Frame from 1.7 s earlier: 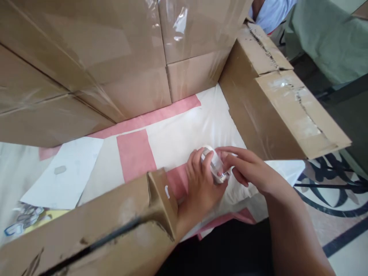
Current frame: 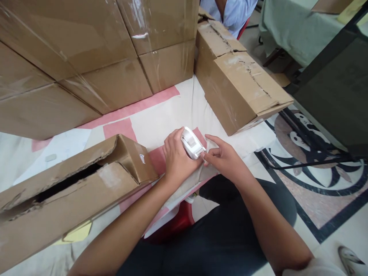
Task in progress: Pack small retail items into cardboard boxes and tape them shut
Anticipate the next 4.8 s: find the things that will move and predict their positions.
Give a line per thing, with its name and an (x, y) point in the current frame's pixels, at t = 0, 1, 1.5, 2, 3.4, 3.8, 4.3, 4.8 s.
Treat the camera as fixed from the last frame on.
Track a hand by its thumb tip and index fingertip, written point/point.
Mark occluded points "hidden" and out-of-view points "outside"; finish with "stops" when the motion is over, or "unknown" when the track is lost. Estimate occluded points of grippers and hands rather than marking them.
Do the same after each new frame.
small brown cardboard box: (72, 195) (72, 195) (72, 195) (72, 195) (72, 195) (72, 195) (83, 202) (78, 210)
strip of clear tape: hidden hidden hidden (204, 157) (126, 250) hidden hidden hidden
left hand: (201, 153)/(184, 128) (204, 155)/(189, 130) (200, 155)/(192, 129) (200, 155)/(191, 129) (140, 225)/(145, 213) unknown
right hand: (201, 155)/(204, 136) (201, 157)/(196, 138) (203, 157)/(199, 141) (203, 158)/(204, 162) (148, 226)/(145, 239) (118, 180)/(123, 154) (109, 187)/(89, 159) (124, 200)/(88, 155)

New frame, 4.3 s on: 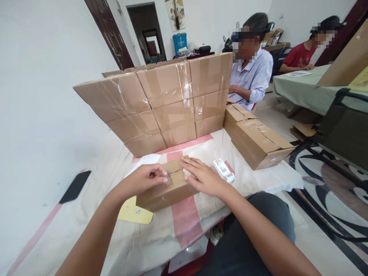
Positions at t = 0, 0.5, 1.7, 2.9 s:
small brown cardboard box: (168, 186) (167, 189) (170, 187) (166, 179)
yellow paper sheet: (133, 212) (133, 212) (133, 212) (131, 200)
strip of clear tape: hidden hidden (187, 167) (180, 169)
left hand: (168, 178)/(163, 181) (189, 174)/(182, 171) (187, 169)/(180, 170) (127, 202)/(113, 189)
right hand: (186, 177)/(179, 164) (187, 189)/(179, 162) (187, 189)/(185, 159) (174, 202)/(172, 201)

